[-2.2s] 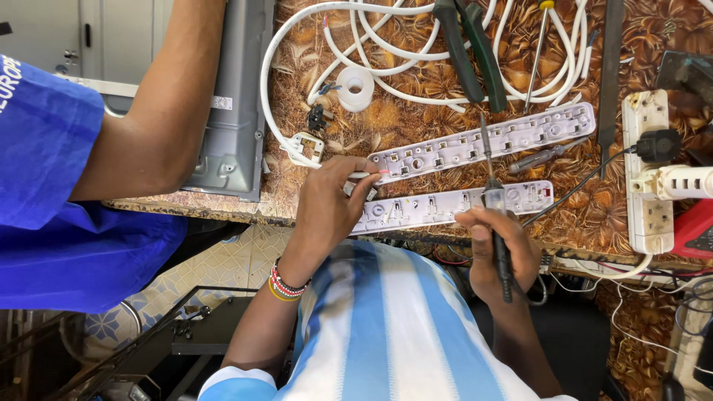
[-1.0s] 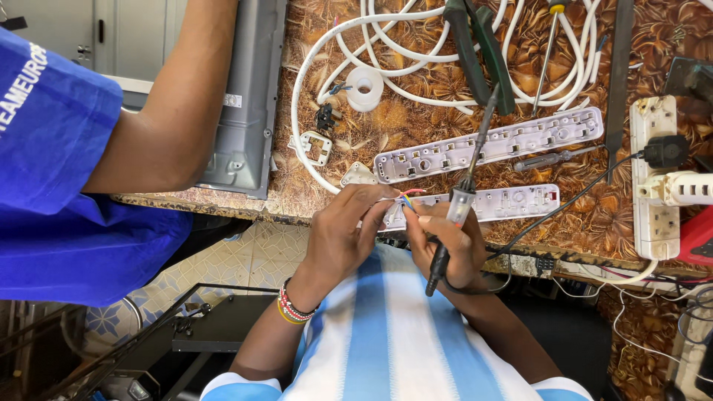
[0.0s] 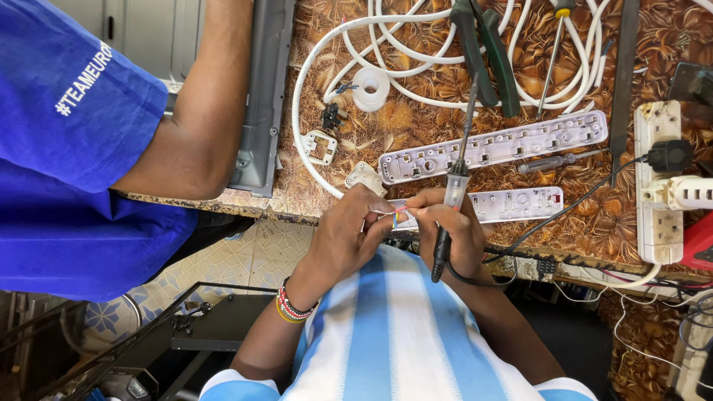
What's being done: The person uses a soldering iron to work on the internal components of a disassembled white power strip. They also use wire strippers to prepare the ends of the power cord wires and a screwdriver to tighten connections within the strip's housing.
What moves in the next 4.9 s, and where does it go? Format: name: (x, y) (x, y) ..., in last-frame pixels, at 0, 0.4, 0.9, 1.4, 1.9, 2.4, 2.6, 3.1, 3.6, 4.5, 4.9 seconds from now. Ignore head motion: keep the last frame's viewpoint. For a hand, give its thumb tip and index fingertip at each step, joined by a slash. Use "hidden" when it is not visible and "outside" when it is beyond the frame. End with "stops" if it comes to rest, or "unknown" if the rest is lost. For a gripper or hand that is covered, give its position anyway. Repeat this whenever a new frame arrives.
soldering iron: (456, 189) (484, 182) (465, 179) (435, 168) (493, 182) (494, 188) (495, 188) (508, 192) (532, 218) (463, 216) (458, 218)
white power cord: (310, 53) (292, 49) (295, 40) (300, 43) (292, 34) (293, 36) (292, 36) (285, 36) (288, 43) (293, 35) (286, 65)
left hand: (396, 218)/(390, 208) (383, 181)/(387, 173) (394, 172)/(396, 166) (393, 197)/(396, 184) (390, 169)/(390, 160) (391, 170)/(391, 164) (390, 168)/(389, 161) (385, 165)/(384, 159) (389, 169)/(390, 161) stops
right hand: (413, 207)/(420, 211) (439, 195)/(444, 201) (414, 195)/(429, 196) (413, 195)/(409, 198) (457, 203)/(458, 202) (460, 212)/(463, 205) (463, 212)/(463, 204) (489, 220)/(485, 198) (527, 241)/(539, 205) (467, 226)/(462, 206) (461, 227)/(458, 208)

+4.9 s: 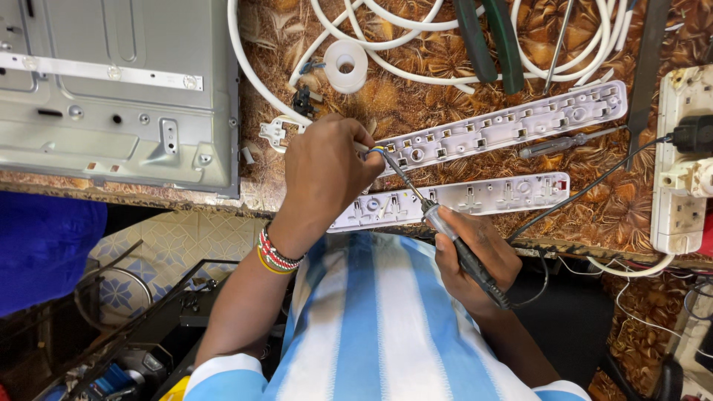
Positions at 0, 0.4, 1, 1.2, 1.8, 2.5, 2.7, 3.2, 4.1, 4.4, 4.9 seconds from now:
soldering iron: (441, 223) (453, 227) (430, 232) (424, 226) (421, 228) (418, 229) (421, 231) stops
white power cord: (236, 45) (288, 67) (319, 79) (320, 79) (344, 86) (326, 85) stops
left hand: (373, 157)/(366, 152) (359, 145)/(366, 144) (355, 147)/(372, 139) (354, 147)/(371, 139) (358, 150)/(370, 141) stops
right hand: (444, 232)/(442, 211) (449, 237)/(451, 227) (431, 233)/(419, 236) (426, 228)/(412, 230) (425, 230)/(406, 235) (409, 229)/(399, 238) (417, 230)/(404, 240) (413, 227)/(403, 236) (416, 227)/(415, 226) (416, 232)/(409, 231) (417, 235)/(412, 233)

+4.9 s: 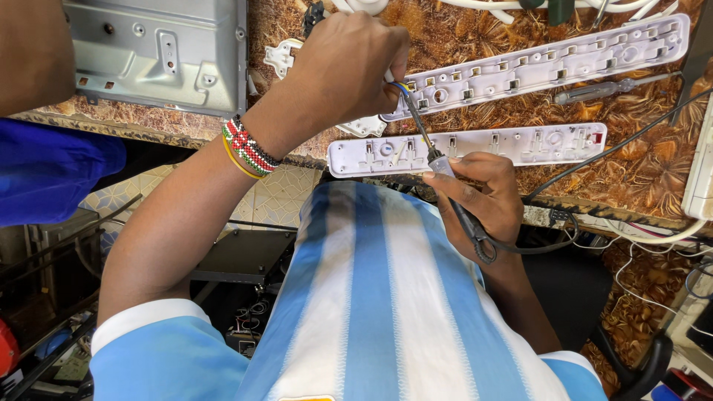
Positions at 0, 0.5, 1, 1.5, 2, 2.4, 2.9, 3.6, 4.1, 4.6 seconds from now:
soldering iron: (442, 169) (444, 175) (442, 171) (440, 169) (440, 169) (450, 185) (470, 185) (543, 191) (594, 230) (593, 213)
white power cord: (341, 6) (342, 7) (343, 8) (343, 10) (344, 9) (340, 5) outside (293, 13) stops
left hand: (376, 84)/(392, 70) (378, 85)/(392, 71) (378, 85)/(394, 72) (374, 85)/(392, 72) (374, 84)/(392, 71) (375, 84)/(393, 72) (368, 80)/(389, 78) outside outside unknown
right hand: (434, 181)/(430, 176) (436, 184)/(430, 182) (437, 180)/(426, 177) (431, 183)/(426, 178) (429, 181)/(425, 177) (443, 200)/(437, 193) (457, 204)/(460, 192) (524, 218)/(537, 201) (568, 246)/(589, 231) (574, 231)/(590, 217)

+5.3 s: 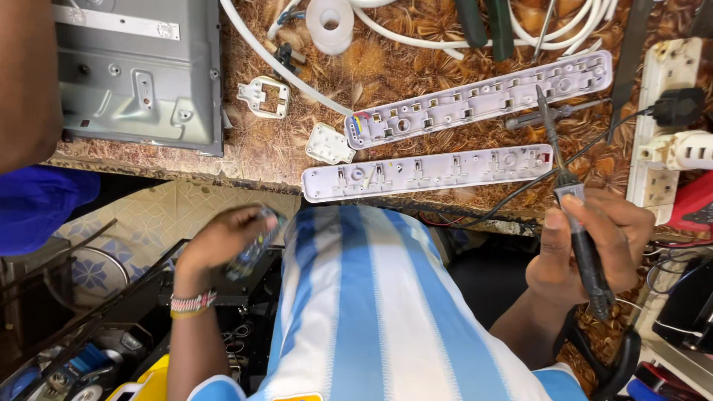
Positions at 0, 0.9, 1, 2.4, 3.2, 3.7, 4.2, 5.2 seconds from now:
soldering iron: (570, 198) (588, 232) (585, 233) (486, 211) (436, 149) (420, 131) stops
white power cord: (262, 53) (262, 53) (262, 53) (262, 53) (225, 19) (221, 10) (231, 15) (225, 23)
left hand: (272, 218)/(270, 223) (336, 195)/(338, 177) (339, 199)/(340, 176) (338, 133)/(346, 120) (360, 130)/(364, 113) (369, 133)/(362, 121) (376, 142)/(374, 136) (373, 132)/(368, 131)
right hand: (560, 212)/(569, 200) (571, 245)/(586, 231) (569, 246)/(585, 230) (477, 227)/(488, 215) (408, 169)/(405, 161) (403, 154)/(393, 148) (400, 159)/(388, 149) (399, 160)/(389, 142)

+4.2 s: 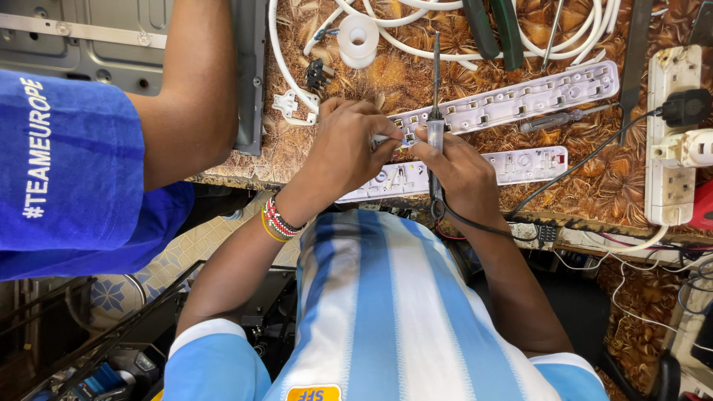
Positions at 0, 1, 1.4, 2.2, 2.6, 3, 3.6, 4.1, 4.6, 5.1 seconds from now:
soldering iron: (436, 134) (438, 132) (440, 134) (465, 138) (510, 153) (481, 135) (462, 146) (454, 173) (450, 172) (463, 163)
white power cord: (274, 36) (271, 40) (270, 42) (271, 37) (273, 40) (270, 43) (270, 51) stops
left hand: (394, 147)/(393, 141) (392, 136)/(387, 135) (397, 135)/(392, 132) (394, 130)/(395, 130) stops
right hand: (418, 158)/(406, 149) (417, 159)/(408, 142) (420, 157)/(408, 143) (447, 168)/(441, 143) (502, 152)/(503, 139) (466, 128)/(468, 119) (447, 134)/(452, 124) (445, 171)/(446, 164) (442, 170)/(443, 162) (459, 159)/(458, 150)

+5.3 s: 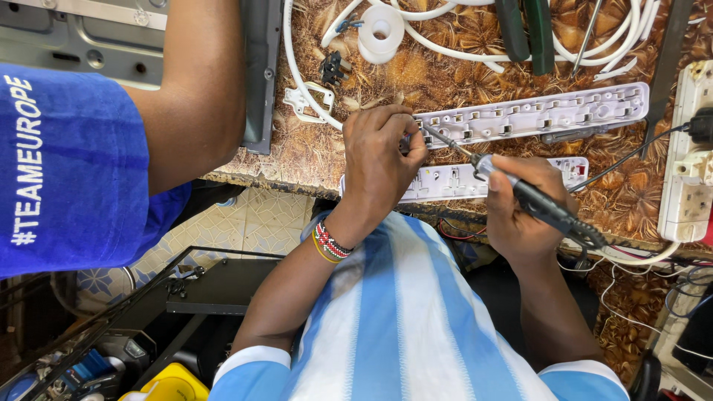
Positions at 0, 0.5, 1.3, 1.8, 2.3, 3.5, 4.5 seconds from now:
soldering iron: (496, 175) (488, 176) (483, 182) (501, 184) (513, 189) (523, 204) (469, 183)
white power cord: (287, 42) (288, 42) (288, 35) outside outside outside (292, 15)
right hand: (498, 173)/(496, 163) (485, 176)/(484, 164) (482, 179)/(482, 169) (497, 180)/(495, 170) (516, 197)/(516, 175) (517, 223)/(534, 193) (462, 197)/(473, 179)

